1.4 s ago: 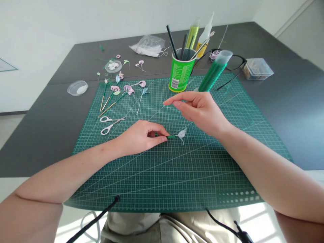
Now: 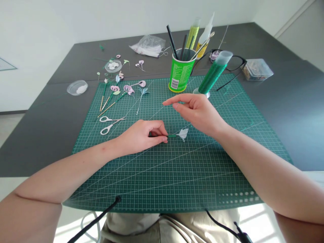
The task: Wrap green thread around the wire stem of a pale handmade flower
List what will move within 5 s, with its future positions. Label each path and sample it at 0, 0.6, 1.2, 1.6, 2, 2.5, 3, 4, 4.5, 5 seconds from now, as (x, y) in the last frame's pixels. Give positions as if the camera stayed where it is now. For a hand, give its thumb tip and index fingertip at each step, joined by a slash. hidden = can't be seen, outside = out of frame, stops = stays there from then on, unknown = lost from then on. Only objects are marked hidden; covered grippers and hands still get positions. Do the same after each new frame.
pale blue handmade flower on a thread-wrapped stem: (171, 136) (172, 137) (171, 135) (171, 135) (171, 133) (171, 129) (158, 106) (154, 101) (159, 107) (160, 111)
left hand: (167, 140)/(164, 140) (169, 141)/(165, 141) (168, 138)/(163, 138) (168, 138)/(164, 139) (167, 136)/(164, 137) (166, 132)/(163, 132) (155, 111)/(151, 112) (151, 105)/(152, 104) (156, 112)/(156, 112) (157, 114)/(157, 114)
right hand: (173, 106)/(163, 107) (174, 109)/(164, 111) (175, 107)/(165, 109) (176, 104)/(165, 106) (177, 106)/(166, 108) (176, 106)/(166, 109) (173, 115)/(163, 116) (172, 118)/(162, 121) (174, 101)/(176, 106) (171, 116)/(159, 117)

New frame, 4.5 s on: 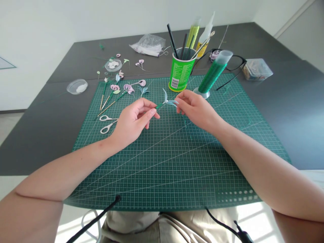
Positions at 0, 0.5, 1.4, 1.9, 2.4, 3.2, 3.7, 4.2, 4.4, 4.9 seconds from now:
pale blue handmade flower on a thread-wrapped stem: (159, 106) (161, 110) (157, 107) (168, 130) (170, 135) (170, 133) (169, 133) (171, 138) stops
left hand: (156, 111)/(156, 111) (157, 113)/(157, 113) (155, 112)/(154, 111) (162, 130)/(161, 134) (163, 136)/(164, 139) (166, 132)/(164, 142) (168, 132)/(163, 141) (169, 137)/(166, 146) (168, 137)/(167, 143) (168, 139)/(169, 141)
right hand: (174, 100)/(176, 105) (171, 115)/(159, 116) (161, 122)/(161, 129) (166, 121)/(158, 127) (166, 112)/(161, 119) (169, 109)/(162, 114) (169, 112)/(161, 115) (170, 105)/(164, 112) stops

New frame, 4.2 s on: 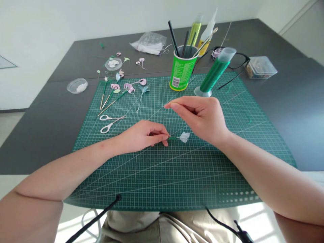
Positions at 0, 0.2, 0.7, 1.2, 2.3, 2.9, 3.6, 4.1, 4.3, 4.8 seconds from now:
pale blue handmade flower on a thread-wrapped stem: (172, 138) (172, 137) (172, 138) (171, 138) (170, 126) (158, 102) (162, 114) (164, 121) (165, 124) (168, 126)
left hand: (169, 137)/(167, 146) (169, 137)/(168, 143) (169, 139)/(169, 141) (169, 142)/(165, 142) (164, 128)/(164, 129) (155, 108)/(155, 105) (158, 118)/(159, 117) (162, 124)/(160, 125) (161, 125)/(159, 128) (162, 129)/(161, 129)
right hand: (171, 105)/(164, 112) (173, 103)/(165, 109) (172, 104)/(165, 112) (171, 104)/(166, 113) (171, 105)/(168, 112) (163, 120)/(163, 127) (166, 140)/(167, 145) (166, 138)/(162, 143) (167, 120)/(168, 135) (175, 93)/(163, 115)

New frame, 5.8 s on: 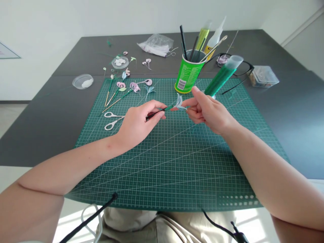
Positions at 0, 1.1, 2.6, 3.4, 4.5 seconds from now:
pale blue handmade flower on a thread-wrapped stem: (168, 108) (167, 106) (173, 133) (177, 139) (178, 137)
left hand: (162, 113)/(166, 110) (165, 112)/(164, 111) (169, 134)/(168, 136) (172, 141)/(171, 142) (173, 139)/(171, 139)
right hand: (188, 86)/(176, 111) (177, 108)/(168, 104) (184, 113)/(170, 122) (183, 104)/(174, 111) (180, 108)/(172, 114)

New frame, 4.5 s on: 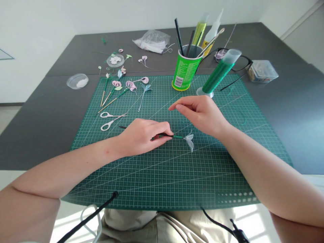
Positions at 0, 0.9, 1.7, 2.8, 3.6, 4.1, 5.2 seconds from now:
pale blue handmade flower on a thread-wrapped stem: (175, 136) (175, 135) (174, 136) (174, 134) (175, 131) (174, 129) (163, 106)
left hand: (170, 138)/(168, 138) (170, 135)/(169, 136) (169, 138)/(167, 139) (168, 136)/(167, 137) (169, 132)/(168, 134) (168, 130)/(168, 132) (160, 110)/(158, 108)
right hand: (177, 106)/(169, 113) (176, 108)/(169, 115) (176, 108)/(168, 116) (176, 105)/(168, 113) (176, 104)/(169, 111) (177, 104)/(169, 111) (171, 111)/(168, 119)

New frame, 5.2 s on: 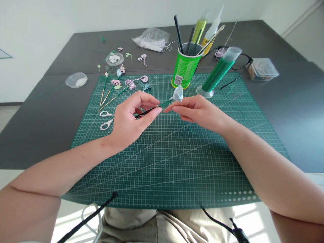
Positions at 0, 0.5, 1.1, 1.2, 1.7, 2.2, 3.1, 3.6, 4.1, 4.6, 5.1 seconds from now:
pale blue handmade flower on a thread-wrapped stem: (163, 105) (155, 93) (157, 96) (158, 97) (159, 100) (161, 103) (171, 130) stops
left hand: (160, 109)/(157, 106) (155, 100)/(154, 97) (158, 103)/(155, 103) (159, 104)/(155, 103) (160, 107)/(157, 105) (162, 110)/(157, 108) (167, 132)/(166, 135) (168, 133)/(167, 135) (170, 131)/(169, 132) stops
right hand: (171, 109)/(168, 118) (173, 100)/(165, 109) (183, 90)/(181, 87) (184, 91)/(180, 87) (169, 108)/(159, 106) (166, 117)/(164, 126) (169, 106)/(167, 111) (170, 107)/(170, 113) (171, 109)/(170, 114) (171, 105)/(169, 111) (172, 105)/(171, 111)

